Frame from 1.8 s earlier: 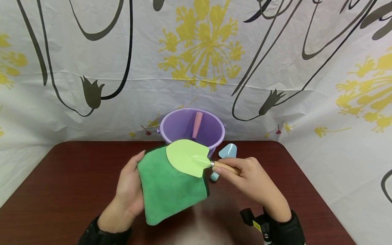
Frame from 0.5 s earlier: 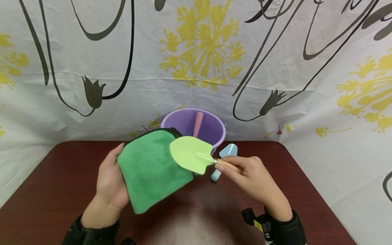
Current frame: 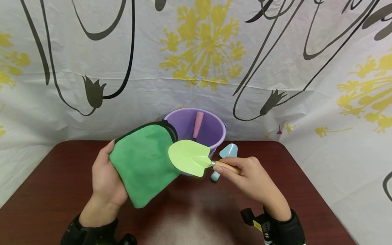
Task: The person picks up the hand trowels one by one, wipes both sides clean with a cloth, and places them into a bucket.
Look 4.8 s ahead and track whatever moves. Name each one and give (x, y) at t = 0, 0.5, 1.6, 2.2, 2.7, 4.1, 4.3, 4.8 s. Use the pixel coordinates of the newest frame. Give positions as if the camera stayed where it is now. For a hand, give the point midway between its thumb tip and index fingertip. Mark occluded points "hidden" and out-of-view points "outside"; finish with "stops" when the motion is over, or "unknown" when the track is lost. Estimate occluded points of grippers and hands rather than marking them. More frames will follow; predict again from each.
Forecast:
green cloth with black trim: (144, 163) (156, 162) (174, 169) (178, 170) (172, 166) (171, 155) (171, 154) (168, 158)
light green trowel with wooden handle: (202, 161) (201, 161) (204, 172) (203, 170) (198, 165) (203, 162) (203, 162) (198, 166)
left hand: (120, 141) (144, 155) (203, 178) (201, 183) (195, 178) (178, 162) (177, 159) (185, 165)
right hand: (218, 170) (214, 171) (208, 179) (208, 177) (208, 173) (219, 168) (218, 169) (211, 174)

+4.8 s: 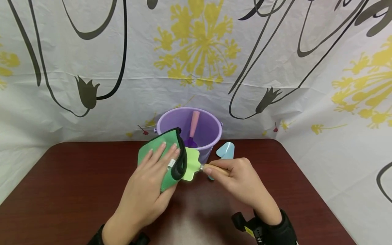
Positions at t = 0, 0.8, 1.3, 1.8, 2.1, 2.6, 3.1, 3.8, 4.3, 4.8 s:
green cloth with black trim: (163, 158) (169, 171) (170, 168) (165, 160) (164, 158) (165, 153) (165, 158) (169, 170) (179, 182) (181, 182)
light green trowel with wooden handle: (193, 165) (192, 165) (193, 163) (195, 162) (195, 162) (199, 158) (196, 163) (195, 162) (196, 161) (198, 160)
left hand: (180, 165) (193, 179) (193, 179) (185, 169) (180, 165) (166, 155) (172, 161) (191, 176) (205, 187) (206, 187)
right hand: (206, 173) (202, 173) (205, 171) (206, 168) (207, 167) (214, 165) (209, 170) (207, 169) (208, 166) (209, 165)

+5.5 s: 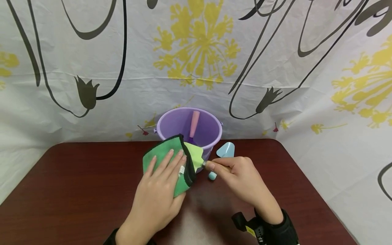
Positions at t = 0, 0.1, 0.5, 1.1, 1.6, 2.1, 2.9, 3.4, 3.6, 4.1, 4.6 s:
green cloth with black trim: (170, 165) (169, 165) (167, 159) (170, 166) (180, 184) (180, 182) (168, 166) (166, 161) (165, 160) (155, 180) (158, 189)
light green trowel with wooden handle: (195, 160) (196, 161) (197, 160) (196, 162) (196, 162) (196, 161) (194, 162) (197, 164) (197, 164) (199, 159) (205, 141)
left hand: (186, 173) (185, 172) (178, 166) (187, 174) (206, 189) (204, 189) (185, 173) (174, 166) (168, 163) (151, 172) (155, 177)
right hand: (208, 167) (209, 167) (211, 166) (210, 167) (208, 167) (207, 167) (208, 169) (213, 172) (214, 173) (217, 163) (224, 150)

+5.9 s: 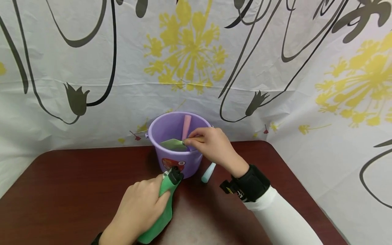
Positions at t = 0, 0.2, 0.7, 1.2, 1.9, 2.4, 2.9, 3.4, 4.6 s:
right hand: (187, 143) (186, 143) (185, 148) (185, 151) (187, 151) (186, 146) (186, 142) (209, 128) (218, 169)

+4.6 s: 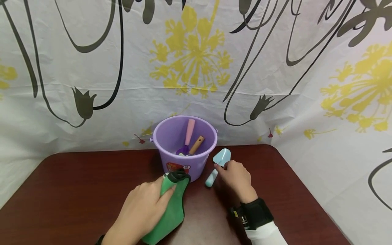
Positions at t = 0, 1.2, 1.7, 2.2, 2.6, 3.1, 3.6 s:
green cloth with black trim: (170, 207) (169, 202) (168, 203) (168, 203) (168, 201) (169, 197) (169, 195)
light blue trowel: (219, 166) (219, 166) (218, 166) (226, 160) (232, 152) (230, 138) (206, 148)
left hand: (173, 192) (175, 182) (175, 183) (172, 182) (171, 181) (168, 175) (165, 171)
right hand: (223, 172) (219, 180) (226, 180) (233, 173) (242, 166) (239, 153) (222, 162)

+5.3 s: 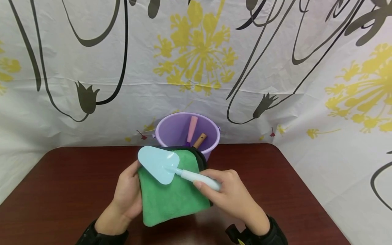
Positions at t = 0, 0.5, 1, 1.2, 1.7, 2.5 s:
green cloth with black trim: hidden hidden hidden (166, 181) (159, 176) hidden
light blue trowel: (176, 171) (176, 171) (179, 172) (180, 172) (183, 172) (188, 172)
right hand: (198, 183) (198, 184) (201, 184) (202, 184) (204, 183) (208, 183)

